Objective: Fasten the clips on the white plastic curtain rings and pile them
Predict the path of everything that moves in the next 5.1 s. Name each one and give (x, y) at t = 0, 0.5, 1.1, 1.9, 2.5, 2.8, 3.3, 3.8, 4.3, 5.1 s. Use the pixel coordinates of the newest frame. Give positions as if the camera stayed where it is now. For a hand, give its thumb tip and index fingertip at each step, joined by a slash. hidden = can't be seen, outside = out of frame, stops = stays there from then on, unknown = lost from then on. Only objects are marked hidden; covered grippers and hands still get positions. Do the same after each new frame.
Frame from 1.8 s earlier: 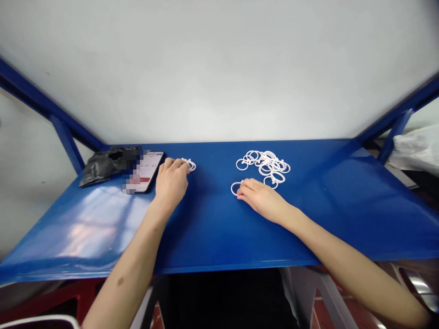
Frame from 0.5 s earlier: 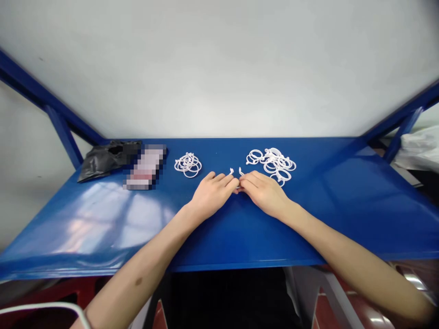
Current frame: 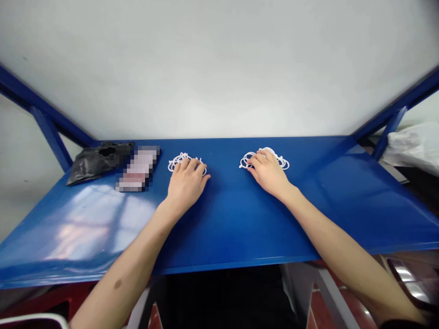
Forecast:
small stack of white curtain rings: (249, 160) (231, 181) (229, 182) (233, 184) (226, 185) (224, 190) (230, 185) (230, 185) (206, 165) (198, 165)
white plastic curtain ring: hidden hidden hidden hidden (240, 178) (240, 178) (240, 178) (240, 178) (240, 178) (225, 178)
white plastic curtain ring: hidden hidden hidden hidden hidden (255, 180) (255, 180) (255, 180) (249, 180) (242, 180)
left hand: (208, 174)/(206, 169) (224, 187)/(226, 183) (224, 188)/(225, 182) (227, 186)/(229, 180) (222, 182)/(226, 183) (220, 186)/(223, 178) (232, 196)/(227, 194) (228, 185)/(225, 194) (207, 172)/(211, 174) (224, 184)/(227, 184)
right hand: (249, 167)/(247, 164) (236, 186)/(233, 186) (234, 187)/(230, 187) (235, 182)/(232, 183) (227, 196)/(227, 191) (226, 196)/(229, 197) (237, 192)/(234, 193) (237, 187)/(237, 192) (247, 174)/(243, 166) (244, 185)/(242, 187)

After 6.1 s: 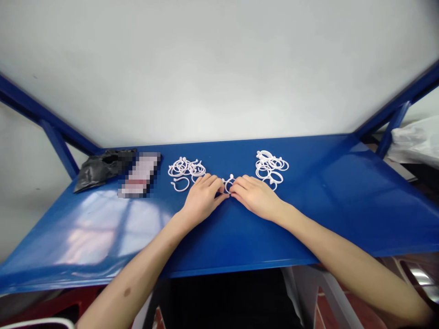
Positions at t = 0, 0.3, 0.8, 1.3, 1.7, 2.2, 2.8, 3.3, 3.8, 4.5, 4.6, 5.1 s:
white plastic curtain ring: (221, 186) (223, 187) (226, 187) (226, 187) (228, 188) (229, 187) (200, 168) (205, 172) stops
white plastic curtain ring: (231, 185) (226, 185) (228, 186) (227, 186) (228, 187) (231, 186) (199, 167) hidden hidden hidden hidden hidden
bunch of white curtain rings: hidden hidden hidden hidden (264, 156) (264, 156) (263, 156) (262, 157) (236, 180) (228, 188) (228, 188) (232, 184)
left hand: (227, 193)/(221, 194) (224, 192)/(222, 187) (226, 192)/(220, 194) (228, 194)/(226, 195) (221, 191)/(223, 198) (224, 191)/(224, 198) (202, 175)/(207, 174) (206, 173)/(207, 173) (231, 198)/(234, 194) (221, 184)/(223, 179) (221, 188)/(226, 182) (228, 193)/(232, 185)
right hand: (231, 194)/(232, 194) (230, 192)/(230, 192) (228, 193)/(230, 194) (228, 192)/(231, 193) (229, 198)/(231, 196) (233, 191)/(236, 198) (262, 158)/(257, 152) (262, 157)/(261, 161) (245, 177)/(243, 187) (231, 190)/(230, 197) (231, 191)/(230, 197) (239, 181)/(235, 191)

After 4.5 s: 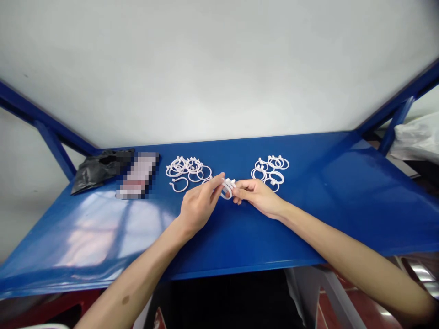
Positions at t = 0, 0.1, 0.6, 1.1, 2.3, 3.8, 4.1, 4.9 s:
bunch of white curtain rings: (228, 188) (228, 189) (232, 184) (232, 187) (228, 183) (210, 173) stops
white plastic curtain ring: hidden hidden hidden hidden hidden (239, 183) (230, 189) (230, 188)
left hand: (220, 185)/(223, 179) (221, 188)/(225, 183) (228, 193)/(232, 186) (227, 199)/(237, 197) (227, 189)/(227, 197) (229, 193)/(231, 190) (231, 197)/(225, 205) (228, 194)/(226, 202)
right hand: (231, 191)/(230, 197) (231, 192)/(230, 198) (239, 182)/(235, 191) (238, 181)/(235, 195) (236, 185)/(233, 187) (240, 188)/(241, 188) (232, 196)/(235, 197) (236, 192)/(237, 196)

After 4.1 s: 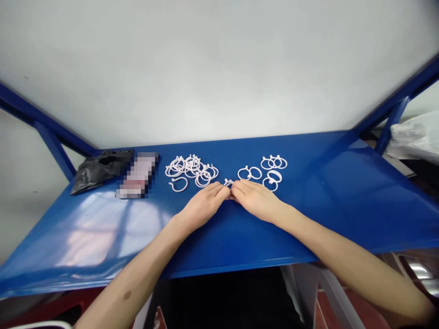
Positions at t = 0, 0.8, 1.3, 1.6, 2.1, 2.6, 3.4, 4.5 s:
white plastic curtain ring: (229, 188) (228, 187) (200, 166) hidden hidden hidden hidden hidden
white plastic curtain ring: (244, 174) (244, 174) (244, 174) (244, 174) (244, 174) (244, 174) (245, 172) (233, 183)
white plastic curtain ring: (255, 173) (255, 173) (255, 173) (257, 173) (253, 172) (249, 178) (247, 172) (235, 183)
left hand: (229, 196)/(224, 203) (227, 193)/(225, 201) (207, 176)/(210, 175) (205, 176)/(203, 177) (225, 189)/(225, 189) (224, 190)/(224, 190) (226, 191)/(225, 192) (227, 193)/(228, 192)
right hand: (231, 195)/(234, 196) (235, 191)/(236, 195) (247, 174)/(247, 170) (256, 174)/(258, 177) (245, 169)/(250, 173) (243, 171)/(248, 172) (250, 166)/(253, 170) (236, 190)/(236, 191)

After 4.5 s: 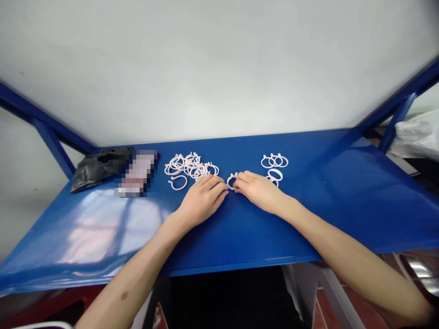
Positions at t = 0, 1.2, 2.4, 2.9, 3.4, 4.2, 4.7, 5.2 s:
white plastic curtain ring: (233, 182) (199, 167) hidden hidden hidden hidden hidden hidden
white plastic curtain ring: (235, 182) (200, 167) hidden hidden hidden hidden hidden hidden
bunch of white curtain rings: (274, 177) (274, 177) (258, 182) (240, 185) (242, 185) (235, 189) stops
left hand: (227, 191)/(228, 191) (202, 171)/(205, 173) (214, 180)/(214, 183) (232, 196)/(229, 198) (222, 187)/(221, 190) (223, 188)/(227, 188) (229, 195)/(224, 198) (220, 187)/(226, 186)
right hand: (236, 188)/(236, 189) (261, 163)/(258, 157) (255, 182)/(257, 184) (239, 196)/(241, 192) (249, 194)/(245, 187) (242, 196)/(240, 189) (237, 197)/(239, 195) (233, 194)/(237, 194)

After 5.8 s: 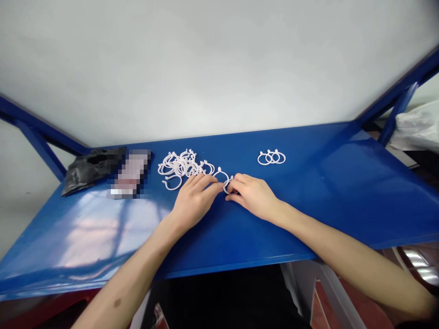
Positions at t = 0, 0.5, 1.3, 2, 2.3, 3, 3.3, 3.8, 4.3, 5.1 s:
bunch of white curtain rings: (229, 186) (230, 186) (229, 183) (223, 182) (224, 182) (225, 183) (223, 186) (224, 182) (191, 152) (194, 160)
pair of white curtain rings: (276, 157) (276, 157) (276, 157) (276, 157) (276, 157) (276, 157) (276, 157) (276, 157) (272, 158) (266, 159)
left hand: (217, 187)/(223, 187) (226, 194)/(228, 193) (221, 187)/(223, 188) (221, 189)/(225, 176) (223, 190)/(223, 187) (223, 188)/(223, 193) (221, 193)/(223, 197) (218, 187)/(219, 195) (197, 165)/(200, 161) (197, 165)/(200, 161)
right hand: (226, 197)/(230, 194) (236, 190)/(240, 177) (236, 190)/(237, 188) (230, 187)/(231, 184) (231, 190)/(230, 184) (228, 185)/(230, 186) (230, 190)/(230, 192) (231, 185)/(232, 190) (256, 155)/(256, 146) (265, 165)/(266, 165)

